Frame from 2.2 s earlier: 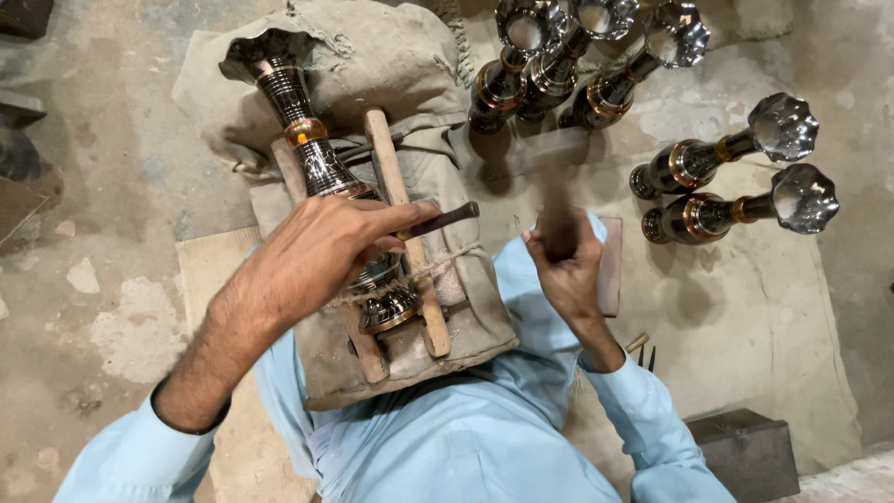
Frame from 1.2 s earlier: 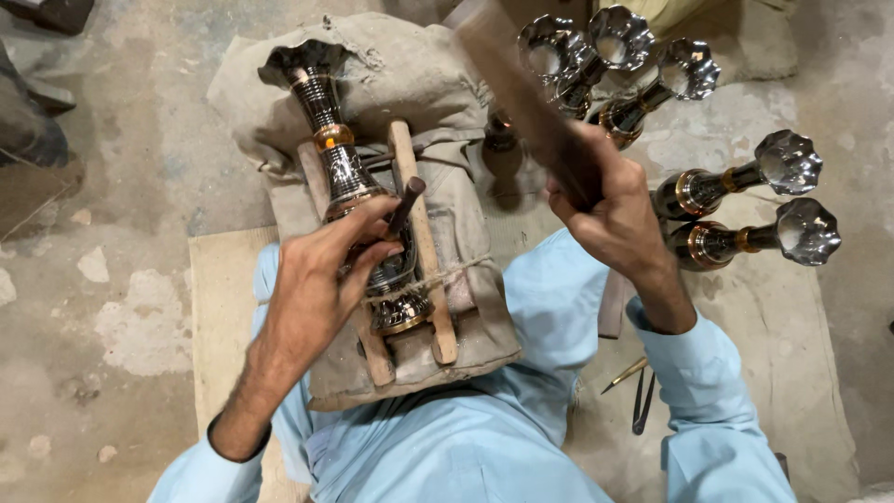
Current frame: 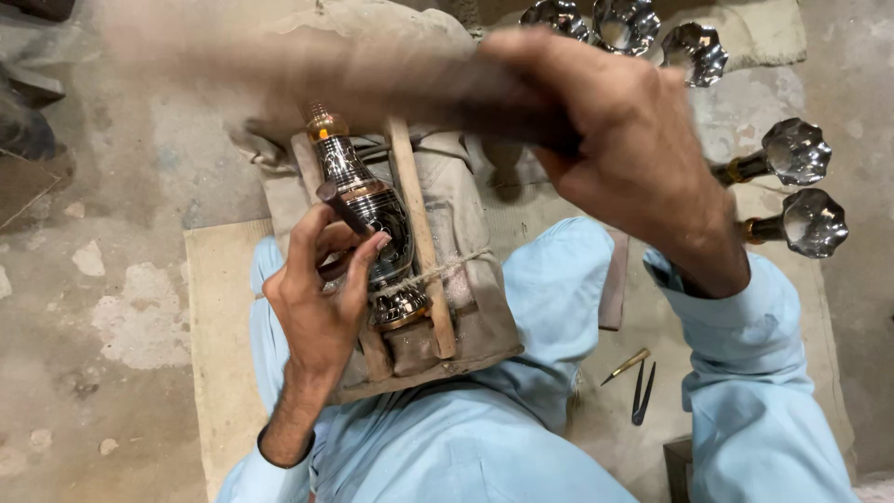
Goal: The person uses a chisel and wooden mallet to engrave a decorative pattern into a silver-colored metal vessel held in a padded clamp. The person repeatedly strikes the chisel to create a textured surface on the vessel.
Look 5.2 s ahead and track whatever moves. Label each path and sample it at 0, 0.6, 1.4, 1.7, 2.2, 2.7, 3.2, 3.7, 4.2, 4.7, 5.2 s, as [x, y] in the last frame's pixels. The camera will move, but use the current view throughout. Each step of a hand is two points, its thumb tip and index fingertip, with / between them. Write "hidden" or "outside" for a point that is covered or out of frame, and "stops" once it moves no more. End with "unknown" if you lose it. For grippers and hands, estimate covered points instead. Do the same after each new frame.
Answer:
dark metal chisel: [351, 219] [377, 212] [425, 219] [437, 222] [452, 227] [300, 217] [315, 217] [307, 220] [403, 194] [430, 215] [417, 206]
flat wooden mallet stick: [391, 84] [545, 84] [497, 179] [535, 206] [528, 214] [446, 147] [413, 124] [503, 159] [556, 145] [597, 169] [538, 168]
engraved silver vase with gold band: [349, 182] [349, 182] [349, 182] [349, 182] [349, 182] [351, 162] [355, 156] [360, 176] stops
left hand: [377, 239]/[333, 199] [386, 242]/[361, 191] [412, 250]/[423, 206] [418, 251]/[443, 199] [402, 245]/[453, 209] [313, 254]/[291, 196] [323, 251]/[315, 195] [326, 251]/[296, 196] [395, 226]/[401, 164] [394, 242]/[440, 190] [411, 232]/[434, 179]
right hand: [518, 112]/[478, 67] [546, 143]/[531, 78] [556, 202]/[548, 161] [543, 245]/[552, 213] [543, 255]/[547, 226] [463, 231]/[438, 161] [433, 227]/[411, 174] [478, 273]/[474, 206] [558, 238]/[580, 190] [613, 219]/[620, 168] [616, 192]/[609, 128]

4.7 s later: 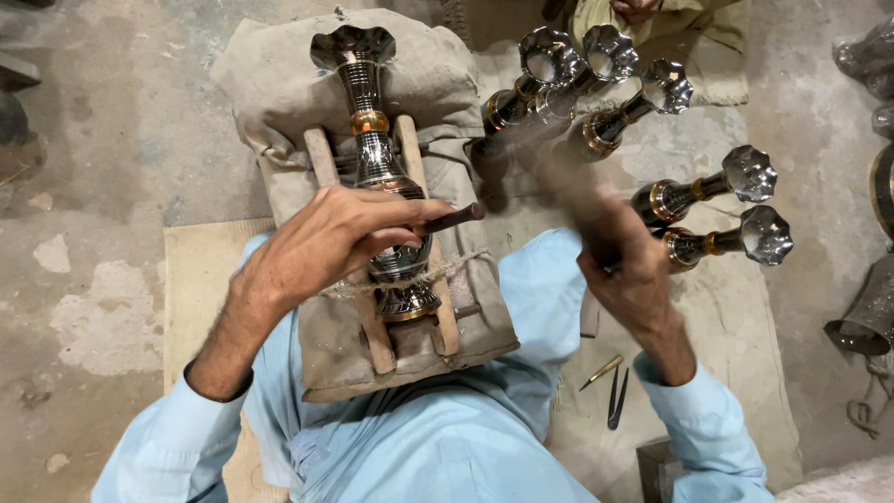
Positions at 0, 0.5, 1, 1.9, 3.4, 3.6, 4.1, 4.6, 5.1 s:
dark metal chisel: [436, 224] [422, 215] [395, 191] [358, 216] [415, 215] [427, 227] [439, 236] [429, 223] [445, 254]
flat wooden mallet stick: [576, 196] [526, 190] [522, 131] [476, 116] [542, 158] [518, 191] [567, 221] [522, 229] [584, 279]
left hand: [397, 247]/[449, 201] [412, 239]/[440, 191] [400, 224]/[387, 173] [388, 227]/[341, 201] [407, 247]/[410, 192] [412, 252]/[426, 202] [416, 260]/[444, 215] [407, 246]/[433, 204] [382, 257]/[451, 240]
right hand: [585, 240]/[598, 195] [590, 216]/[591, 160] [602, 154]/[565, 83] [519, 112]/[444, 56] [583, 198]/[586, 143] [575, 212]/[570, 160] [572, 256]/[582, 219] [556, 276]/[556, 225] [560, 282]/[576, 257]

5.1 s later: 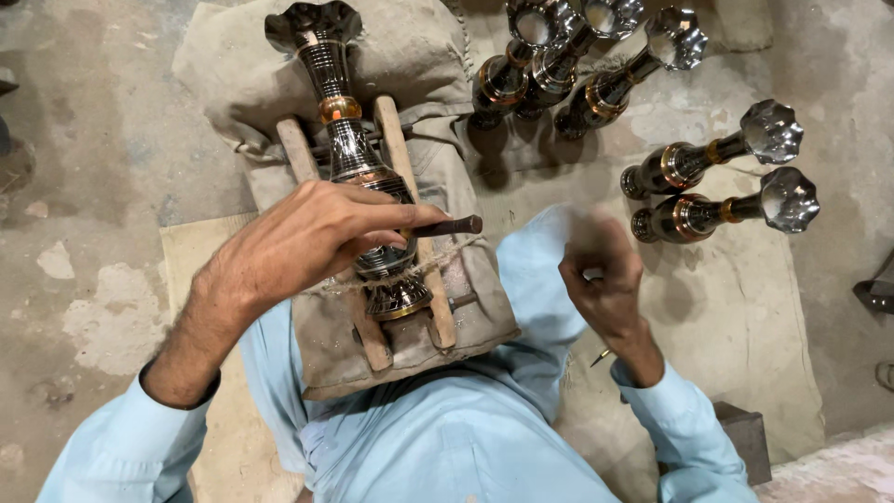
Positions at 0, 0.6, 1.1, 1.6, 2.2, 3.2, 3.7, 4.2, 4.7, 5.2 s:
dark metal chisel: [433, 229] [433, 213] [418, 195] [374, 166] [340, 174] [364, 171] [395, 178] [412, 187] [417, 208] [432, 204]
flat wooden mallet stick: [590, 245] [510, 235] [532, 174] [502, 88] [464, 96] [427, 75] [531, 96] [540, 132] [555, 159] [480, 226]
left hand: [367, 237]/[437, 214] [393, 240]/[440, 196] [393, 227]/[419, 182] [380, 204]/[357, 145] [371, 198]/[324, 158] [380, 207]/[348, 159] [386, 217]/[383, 161] [395, 225]/[406, 171] [396, 239]/[413, 192] [395, 230]/[436, 189]
right hand: [564, 249]/[580, 221] [539, 273]/[534, 224] [573, 216]/[590, 162] [599, 101]/[558, 36] [555, 119]/[474, 57] [536, 111]/[480, 29] [552, 158]/[538, 82] [547, 181]/[532, 123] [555, 214]/[554, 165] [528, 273]/[510, 214]

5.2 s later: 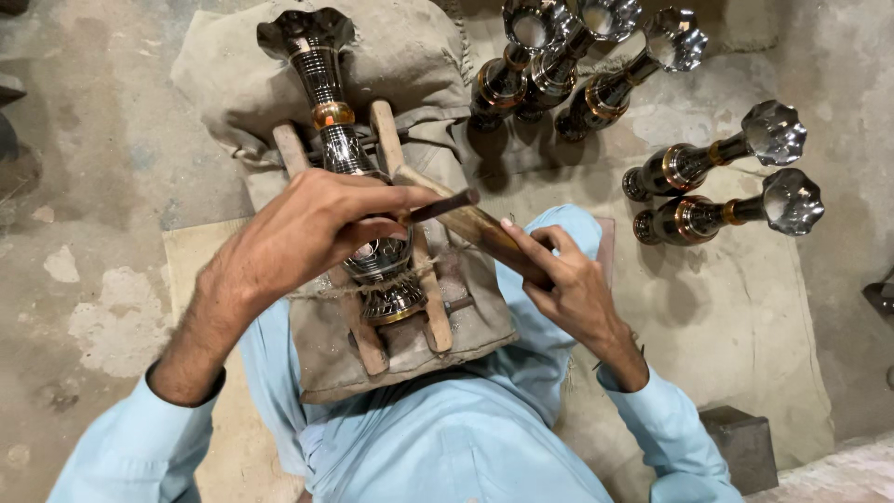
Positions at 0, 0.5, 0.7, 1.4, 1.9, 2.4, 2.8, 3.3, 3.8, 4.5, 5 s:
dark metal chisel: [430, 211] [436, 225] [431, 199] [433, 202] [401, 173] [355, 169] [324, 184] [316, 201] [318, 197] [360, 177] [378, 175]
flat wooden mallet stick: [482, 231] [613, 249] [529, 233] [535, 202] [516, 138] [494, 87] [409, 39] [416, 61] [402, 72] [491, 85] [469, 92]
left hand: [393, 237]/[435, 196] [384, 227]/[442, 202] [399, 222]/[439, 181] [388, 222]/[433, 179] [389, 208]/[396, 156] [359, 211]/[340, 160] [358, 207]/[304, 176] [356, 212]/[297, 188] [358, 213]/[301, 184] [369, 210]/[345, 155] [374, 215]/[367, 163]
right hand: [531, 278]/[512, 219] [544, 263]/[557, 254] [541, 286]/[546, 237] [563, 252]/[572, 205] [585, 176]/[572, 114] [558, 79]/[497, 14] [543, 78]/[452, 3] [514, 79]/[438, 7] [478, 76]/outside [532, 106]/[493, 14] [571, 138]/[511, 66]

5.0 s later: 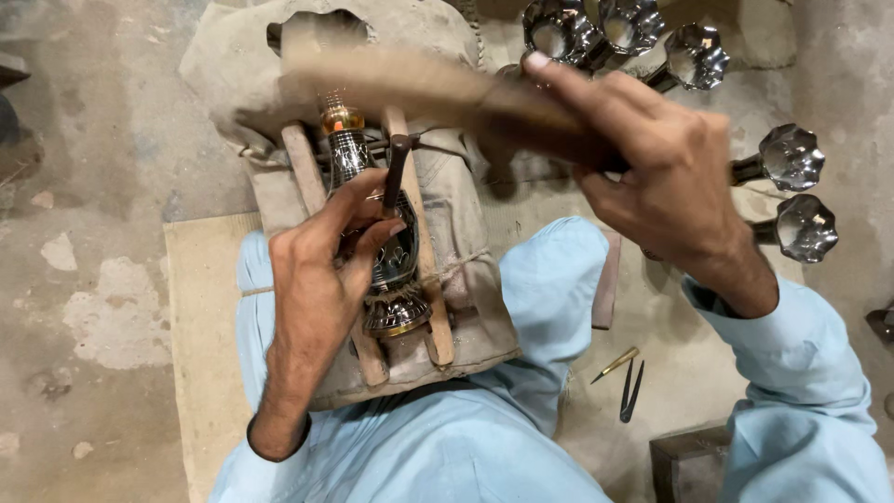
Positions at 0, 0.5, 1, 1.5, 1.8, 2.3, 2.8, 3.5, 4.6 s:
dark metal chisel: [393, 186] [414, 191] [427, 207] [428, 192] [453, 208] [465, 241] [467, 219] [467, 237] [422, 170]
flat wooden mallet stick: [489, 106] [557, 130] [600, 140] [512, 238] [525, 237] [567, 257] [525, 265] [642, 272] [557, 91]
left hand: [386, 226]/[381, 174] [395, 233]/[398, 177] [403, 245]/[422, 190] [406, 228]/[429, 170] [424, 237]/[459, 185] [421, 240]/[477, 217] [430, 234]/[467, 201] [434, 245]/[480, 216] [406, 212]/[409, 154]
right hand: [591, 157]/[534, 82] [586, 191]/[573, 103] [583, 233]/[582, 166] [543, 286]/[530, 224] [555, 283]/[545, 221] [569, 275]/[597, 239] [550, 297]/[543, 242] [564, 274]/[574, 258] [598, 148]/[585, 59]

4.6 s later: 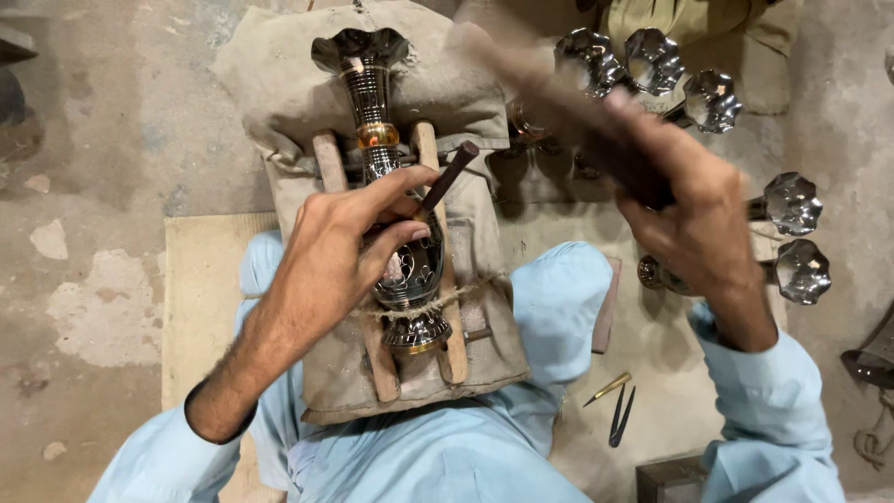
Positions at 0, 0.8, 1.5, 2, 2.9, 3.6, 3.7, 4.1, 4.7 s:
dark metal chisel: [441, 187] [382, 185] [446, 193] [469, 226] [478, 227] [482, 272] [484, 273] [483, 268] [470, 233]
flat wooden mallet stick: [580, 123] [577, 55] [544, 168] [587, 206] [548, 276] [632, 324] [601, 294] [585, 287] [641, 255]
left hand: [420, 227]/[430, 170] [399, 223]/[368, 172] [422, 236]/[439, 171] [429, 257]/[463, 211] [441, 251]/[485, 211] [429, 265]/[494, 251] [432, 269]/[489, 257] [414, 263]/[473, 247] [425, 255]/[463, 219]
right hand: [611, 180]/[614, 97] [604, 94]/[556, 22] [607, 209]/[589, 153] [607, 238]/[628, 211] [560, 314]/[562, 262] [594, 301]/[612, 282] [595, 299]/[608, 282] [604, 301]/[617, 279] [612, 266]/[630, 228]

